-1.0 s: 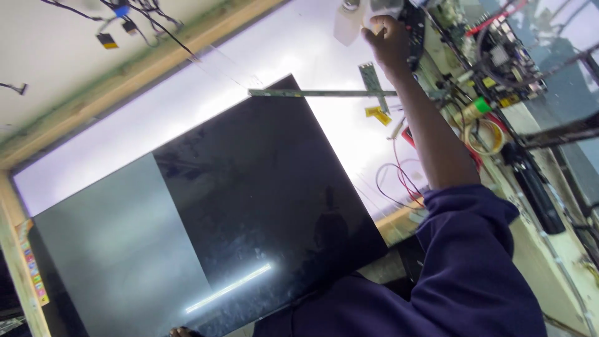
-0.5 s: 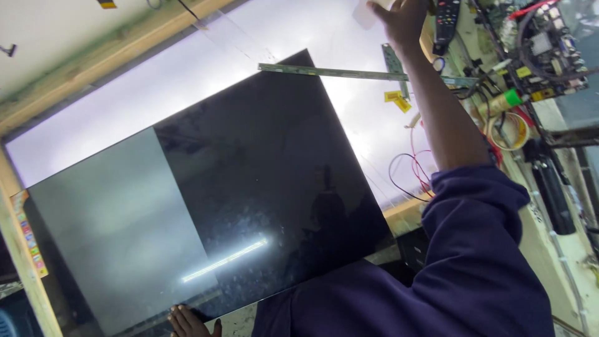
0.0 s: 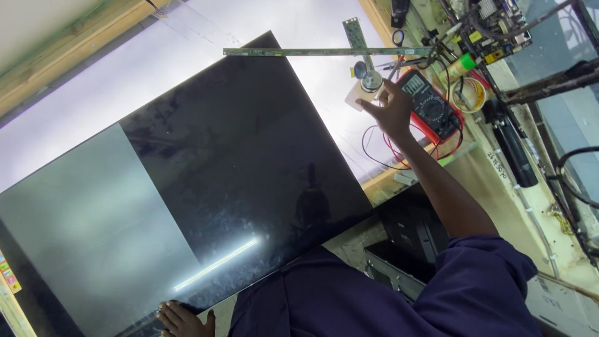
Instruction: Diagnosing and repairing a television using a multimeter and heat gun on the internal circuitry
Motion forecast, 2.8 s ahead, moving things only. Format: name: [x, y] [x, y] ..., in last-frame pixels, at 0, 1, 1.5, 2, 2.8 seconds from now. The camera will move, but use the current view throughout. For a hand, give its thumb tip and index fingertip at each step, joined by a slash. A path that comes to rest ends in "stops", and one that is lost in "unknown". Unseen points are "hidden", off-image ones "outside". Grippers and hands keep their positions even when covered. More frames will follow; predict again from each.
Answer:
right hand: [357, 99]/[378, 94] [375, 76]/[371, 61] [370, 75]/[372, 69] [373, 79]/[376, 77] [374, 74]/[376, 76]

